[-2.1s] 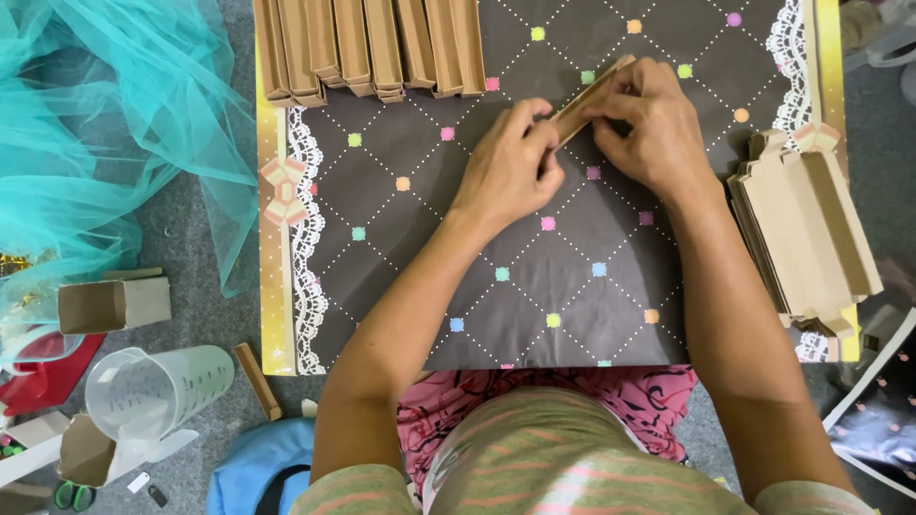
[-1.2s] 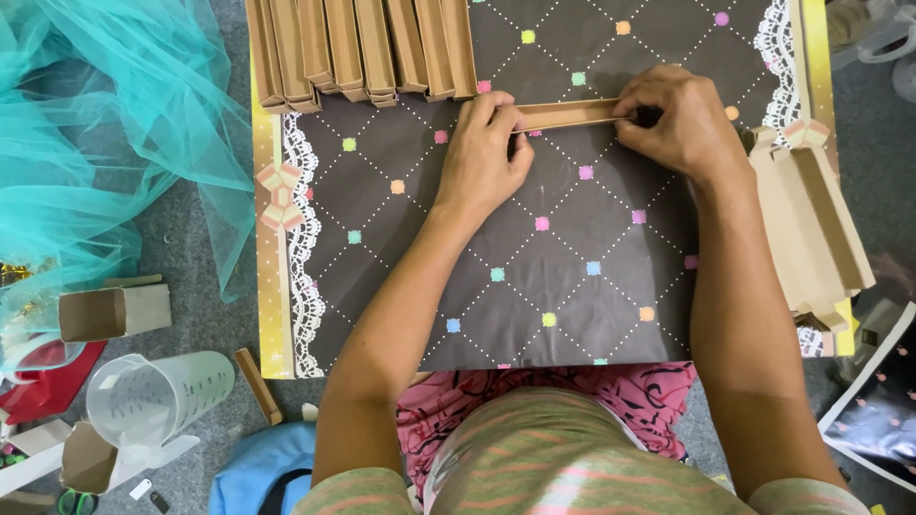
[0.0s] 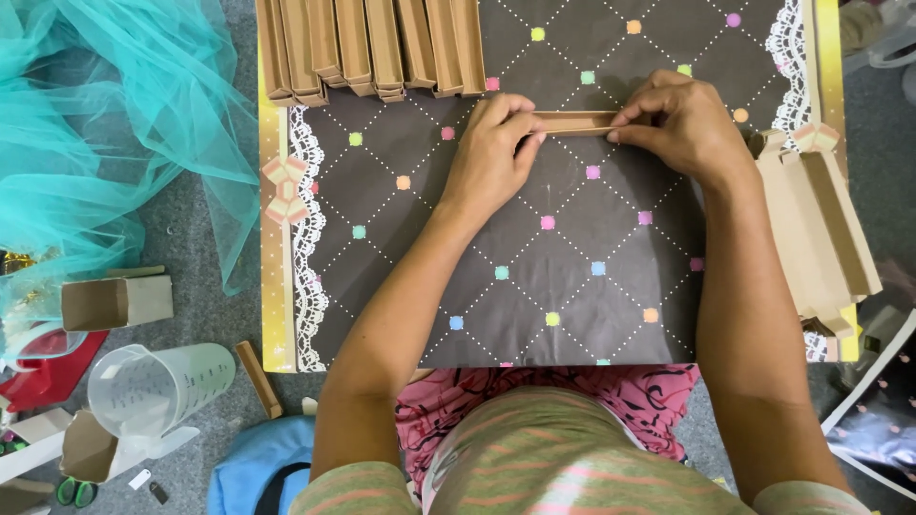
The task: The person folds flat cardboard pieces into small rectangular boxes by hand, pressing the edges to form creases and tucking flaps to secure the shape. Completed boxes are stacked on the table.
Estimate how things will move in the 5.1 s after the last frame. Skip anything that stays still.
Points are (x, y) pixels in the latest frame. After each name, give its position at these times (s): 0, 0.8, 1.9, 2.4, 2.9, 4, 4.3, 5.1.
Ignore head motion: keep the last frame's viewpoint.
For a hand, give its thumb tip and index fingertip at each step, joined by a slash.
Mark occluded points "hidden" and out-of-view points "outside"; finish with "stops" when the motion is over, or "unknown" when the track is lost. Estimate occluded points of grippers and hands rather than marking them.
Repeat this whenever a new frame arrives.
narrow brown cardboard box: (570, 123) (570, 130) (571, 149) (571, 137) (578, 133) (605, 159) (598, 174) (600, 180)
left hand: (538, 132)/(539, 130) (555, 144)/(557, 140) (567, 172)/(553, 149) (548, 168)/(543, 145) (544, 157)/(549, 142) (545, 145)/(556, 148) (544, 155)/(555, 157) (557, 217)/(583, 192)
right hand: (611, 137)/(612, 125) (568, 147)/(571, 136) (583, 135)/(583, 133) (586, 145)/(588, 135) (592, 144)/(598, 128) (653, 193)/(643, 176) (631, 218)/(632, 201) (587, 252)/(590, 251)

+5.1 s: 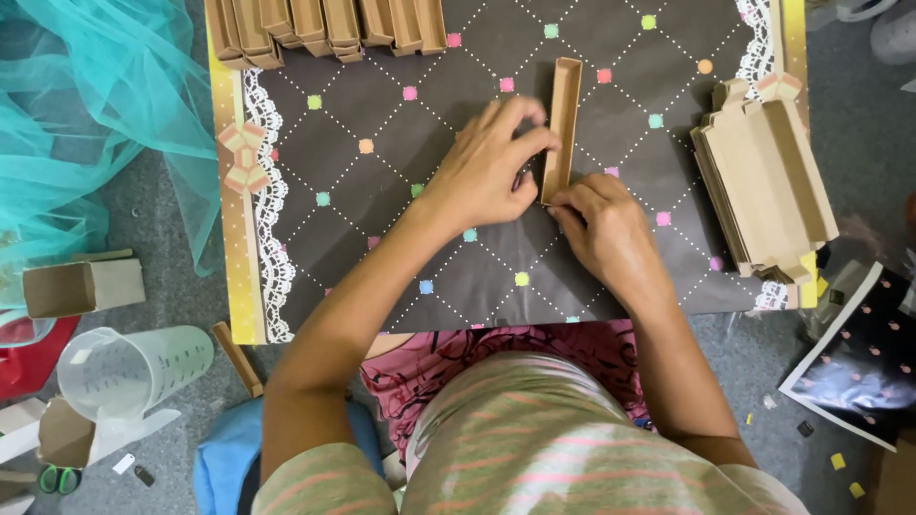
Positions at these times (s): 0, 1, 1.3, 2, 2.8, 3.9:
narrow brown cardboard box: (563, 132) (559, 215) (533, 228) (520, 230) outside outside
left hand: (523, 174)/(548, 146) (509, 242)/(511, 239) (497, 243)/(503, 241) (459, 230)/(466, 238) (457, 95)/(444, 33) (536, 172)/(551, 113)
right hand: (554, 208)/(557, 206) (538, 237)/(540, 234) (536, 245)/(538, 241) (577, 266)/(569, 241) (501, 64)/(509, 55) (545, 115)/(554, 89)

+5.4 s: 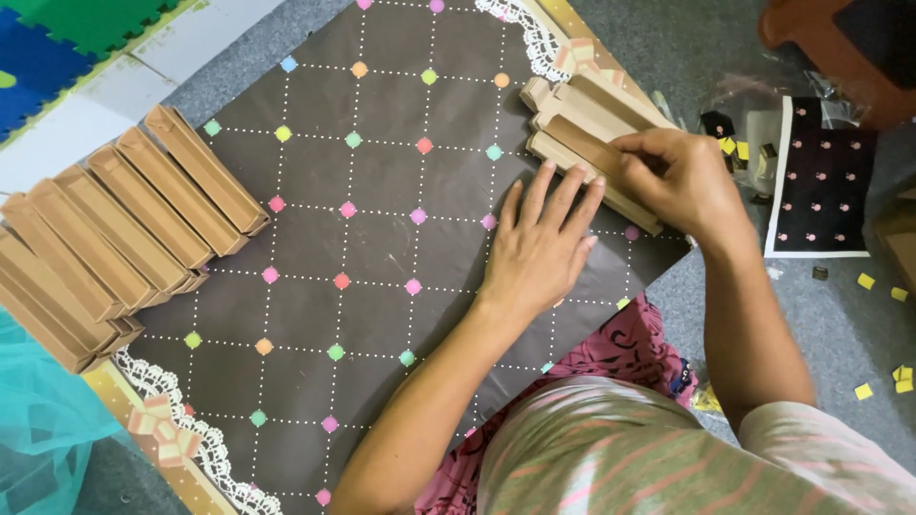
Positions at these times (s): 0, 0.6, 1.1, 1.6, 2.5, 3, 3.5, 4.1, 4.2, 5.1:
tabbed cardboard box blank: (608, 140) (683, 104) (456, 273) (457, 301) (446, 289) (452, 273) (461, 266) stops
left hand: (593, 239)/(600, 182) (590, 235)/(602, 185) (491, 359)/(496, 345) (448, 348)/(457, 344) (485, 364)/(481, 324) (501, 342)/(470, 299) (493, 332)/(471, 292) (498, 333)/(472, 290) (494, 332)/(472, 290) (486, 336)/(463, 291)
right hand: (626, 158)/(614, 145) (704, 169)/(700, 172) (503, 277)/(499, 285) (498, 311)/(498, 309) (490, 296)/(495, 292) (487, 304)/(490, 290) (518, 353)/(493, 324) (515, 342)/(489, 301) (512, 336)/(490, 296) (504, 332)/(488, 287)

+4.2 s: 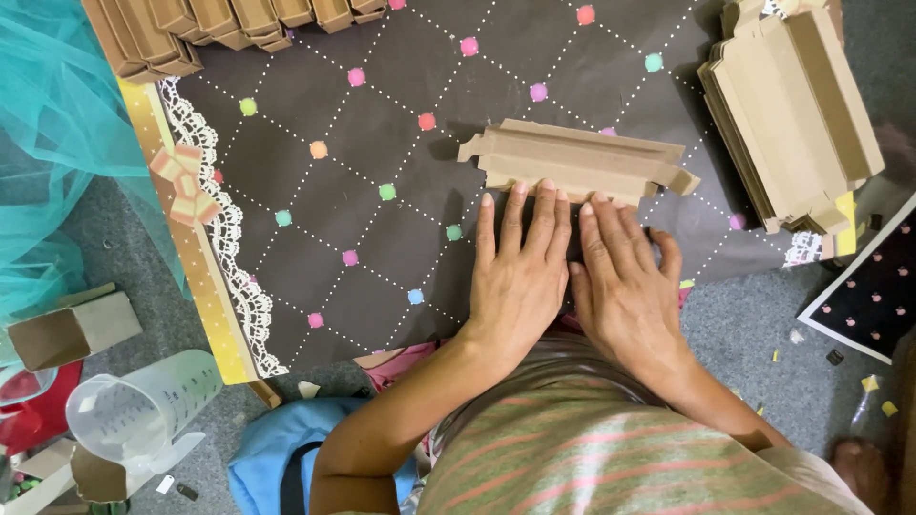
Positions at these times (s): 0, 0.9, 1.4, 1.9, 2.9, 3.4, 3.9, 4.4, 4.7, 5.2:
tabbed cardboard box blank: (578, 162) (579, 163) (559, 163) (560, 162) (548, 156) (546, 156) (542, 162) (539, 167) (537, 170) (546, 169)
left hand: (560, 250)/(566, 196) (549, 250)/(554, 193) (558, 261)/(533, 203) (553, 253)/(543, 196) (497, 135)/(494, 118) (473, 127)/(499, 134) (488, 137)/(496, 143) (494, 129)/(499, 144) (491, 145)/(495, 155) (518, 163)/(517, 148)
right hand: (574, 263)/(580, 211) (568, 255)/(581, 201) (561, 240)/(563, 189) (559, 241)/(557, 194) (572, 104)/(567, 110) (565, 114)/(556, 113) (569, 119)/(581, 141) (559, 133)/(570, 146) (562, 148)/(569, 152) (576, 158)/(553, 148)

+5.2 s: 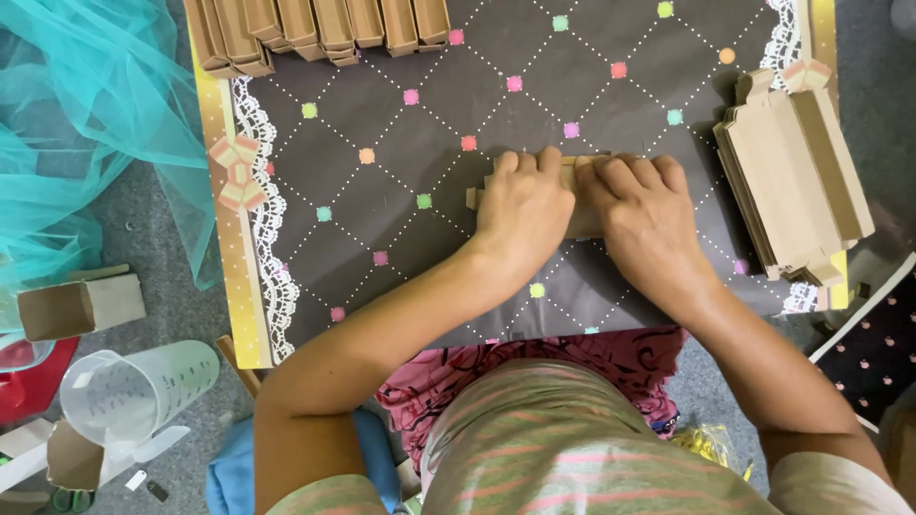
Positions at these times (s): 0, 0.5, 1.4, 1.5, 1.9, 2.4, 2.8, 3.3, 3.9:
left hand: (549, 189)/(549, 175) (593, 202)/(576, 148) (570, 222)/(556, 162) (567, 220)/(555, 164) (561, 213)/(533, 166) (572, 213)/(561, 154) (561, 210)/(544, 175) (526, 206)/(517, 200) (518, 199)/(529, 192)
right hand: (605, 188)/(584, 178) (674, 145)/(651, 122) (592, 202)/(586, 163) (591, 199)/(587, 162) (589, 197)/(588, 161) (582, 193)/(579, 157) (596, 224)/(601, 187) (598, 211)/(610, 197) (590, 205)/(589, 209)

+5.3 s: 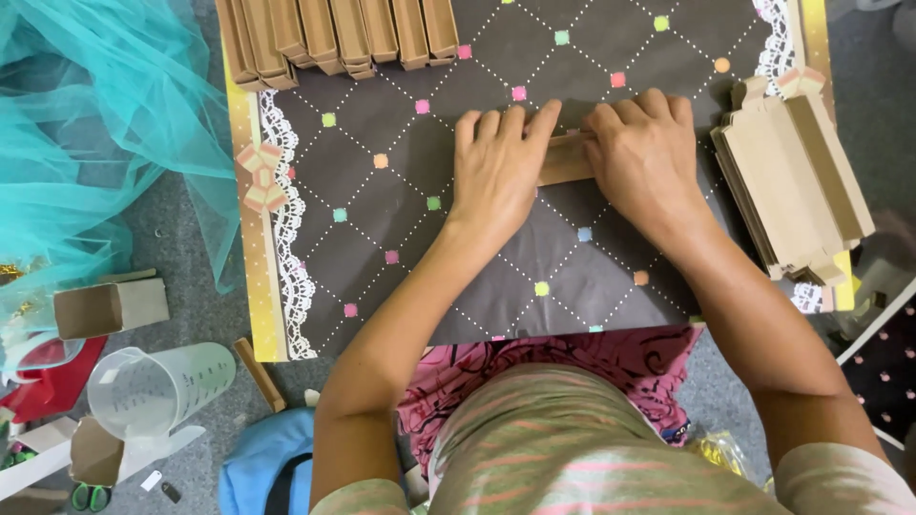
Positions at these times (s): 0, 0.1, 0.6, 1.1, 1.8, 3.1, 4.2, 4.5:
tabbed cardboard box blank: (567, 159) (566, 143) (563, 135) (558, 136) (561, 133) (568, 127) (559, 134) (564, 136)
left hand: (505, 162)/(549, 106) (504, 153)/(549, 97) (535, 125)/(535, 131) (538, 162)/(543, 131) (557, 191)/(555, 130) (531, 135)/(531, 133) (536, 146)/(533, 134) (534, 145)/(530, 146)
right hand: (585, 135)/(598, 130) (595, 114)/(603, 118) (586, 114)/(588, 121) (582, 136)/(574, 132) (559, 165)/(570, 121) (600, 143)/(606, 139) (582, 127)/(596, 125) (597, 131)/(612, 126)

